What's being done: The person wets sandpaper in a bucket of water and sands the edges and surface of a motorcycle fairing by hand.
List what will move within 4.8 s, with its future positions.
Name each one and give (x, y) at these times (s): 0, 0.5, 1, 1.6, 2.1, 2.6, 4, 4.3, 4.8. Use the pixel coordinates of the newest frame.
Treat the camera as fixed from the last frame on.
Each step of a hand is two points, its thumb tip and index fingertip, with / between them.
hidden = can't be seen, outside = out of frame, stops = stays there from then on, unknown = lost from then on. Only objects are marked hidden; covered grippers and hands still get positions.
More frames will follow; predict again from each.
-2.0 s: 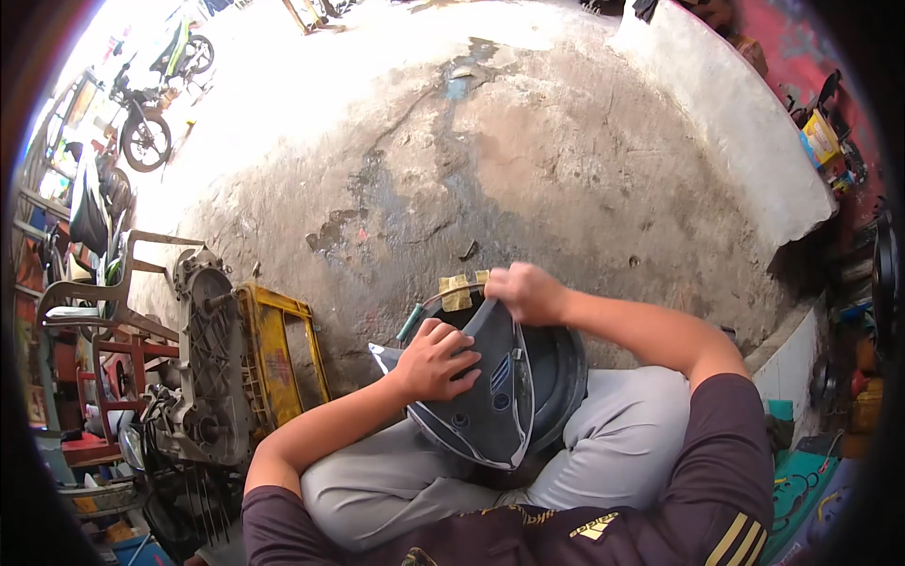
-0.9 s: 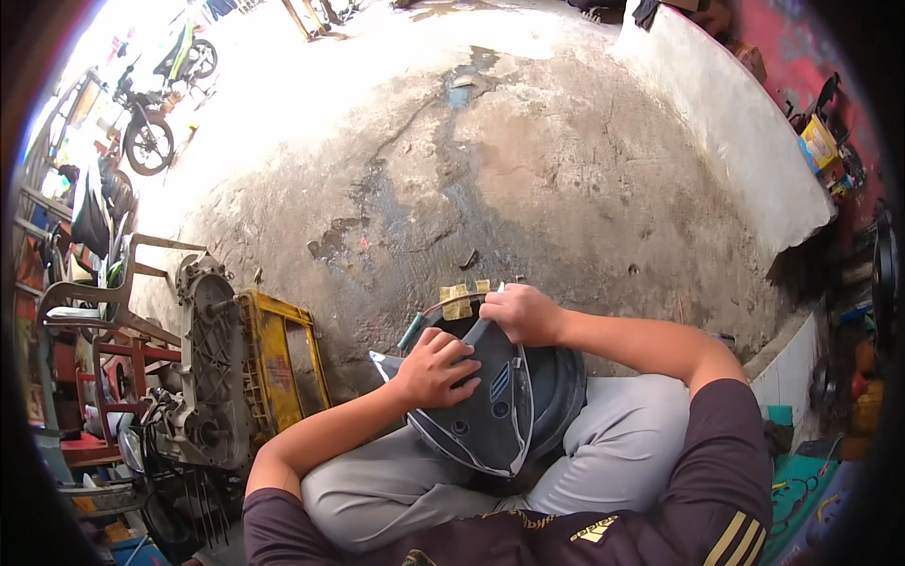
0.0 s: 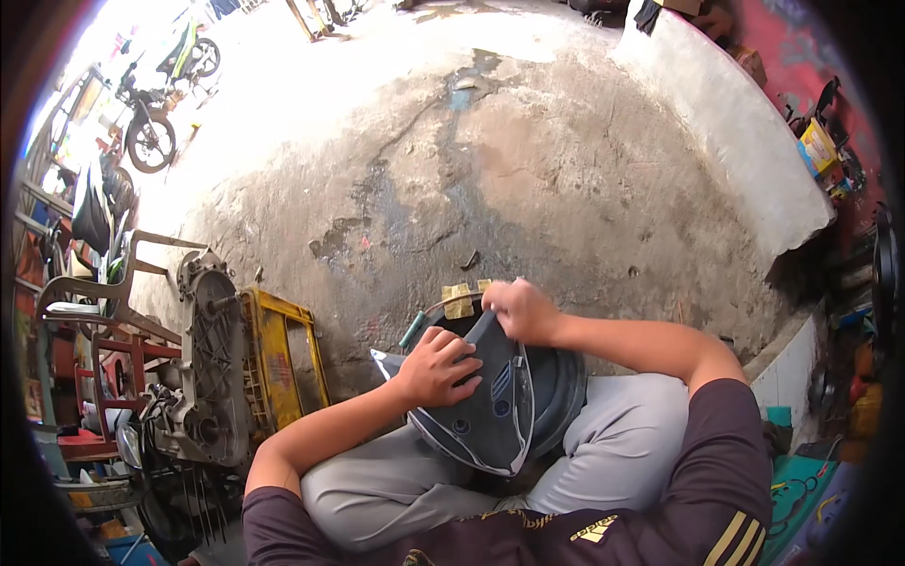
left hand: (474, 381)/(477, 365) (476, 381)/(477, 366) (476, 381)/(477, 366) (474, 382)/(477, 366) (476, 381)/(477, 365) (475, 381)/(477, 366) (477, 369)/(470, 324) (486, 363)/(470, 327) (468, 361)/(462, 337)
right hand: (499, 303)/(491, 299) (506, 296)/(497, 293) (507, 303)/(499, 299) (506, 304)/(501, 302) (507, 294)/(501, 290) (507, 294)/(503, 290) (568, 319)/(557, 326) (546, 346)/(541, 348) (510, 353)/(503, 351)

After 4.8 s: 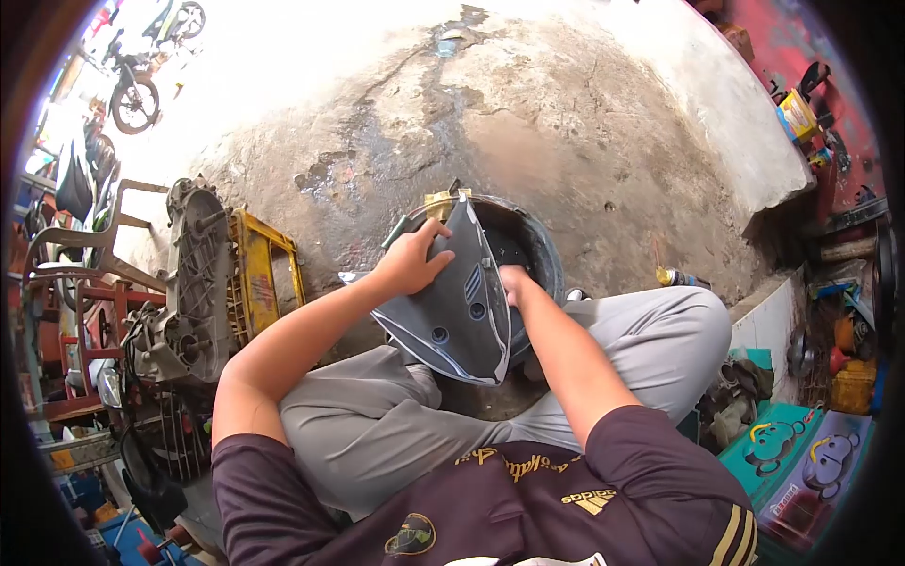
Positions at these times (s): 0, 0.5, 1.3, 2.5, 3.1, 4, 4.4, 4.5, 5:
dark gray motorcycle fairing: (447, 301) (436, 327) (436, 324) (431, 317) (432, 314) (448, 301) stops
small piece of sandpaper: hidden (487, 242) (498, 286) (501, 239) (510, 253) (501, 205) stops
left hand: (449, 255)/(444, 233) (459, 284)/(458, 264) (444, 279)/(444, 255) (442, 272)/(443, 250) (448, 269)/(447, 247) (468, 251)/(464, 233) (468, 251)/(465, 234) (468, 251)/(466, 234) (466, 251)/(470, 227)
right hand: (489, 273)/(482, 273) (488, 231)/(482, 228) (494, 272)/(490, 272) (505, 234)/(496, 228) (505, 244)/(501, 237) (503, 199)/(502, 197) (495, 200)/(488, 199) stops

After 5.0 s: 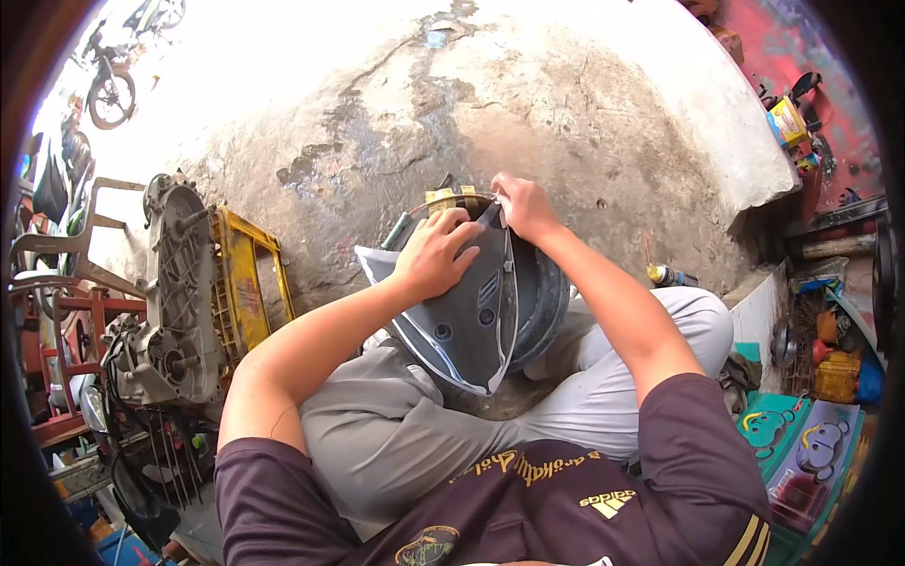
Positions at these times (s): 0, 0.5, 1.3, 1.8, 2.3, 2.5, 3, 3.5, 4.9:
left hand: (476, 253)/(481, 228) (474, 263)/(479, 242) stops

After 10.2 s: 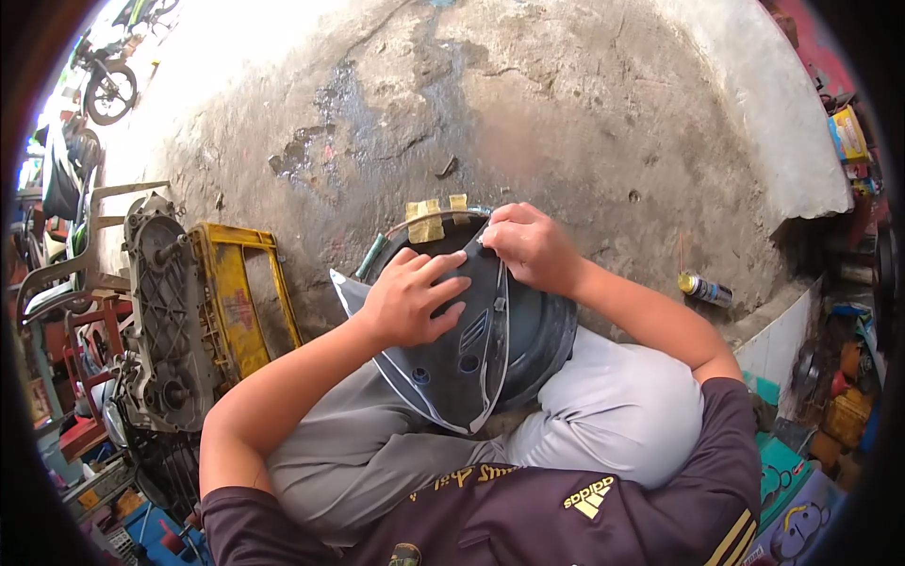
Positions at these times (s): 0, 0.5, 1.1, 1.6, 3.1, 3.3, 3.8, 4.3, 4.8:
small piece of sandpaper: (485, 239) (497, 229) (496, 235) (502, 224) (504, 213) (481, 248) (481, 247) (498, 220) (498, 217)
right hand: (501, 237)/(494, 231) (503, 230)/(497, 225) (502, 233)/(498, 225) (506, 223)/(503, 215) (507, 218)/(505, 212) (494, 248)/(488, 243) (499, 247)/(487, 239) (507, 232)/(497, 223) (507, 235)/(497, 227)

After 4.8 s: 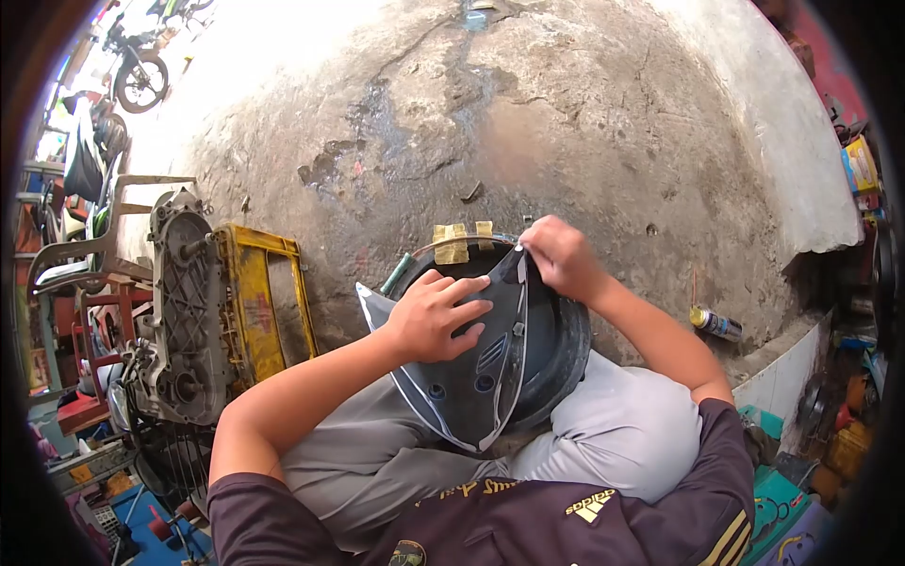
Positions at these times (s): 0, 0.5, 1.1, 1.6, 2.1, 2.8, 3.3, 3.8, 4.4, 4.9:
small piece of sandpaper: (522, 246) (504, 277) (508, 277) (524, 248) (513, 267) (524, 252) (518, 264) stops
right hand: (529, 263)/(520, 255) (517, 276)/(509, 271) (521, 278)/(512, 271) (530, 263)/(524, 254) (526, 272)/(518, 265) (527, 268)/(522, 260) (528, 269)/(521, 263) (525, 272)/(520, 263) (525, 270)/(520, 261) (524, 277)/(521, 271)

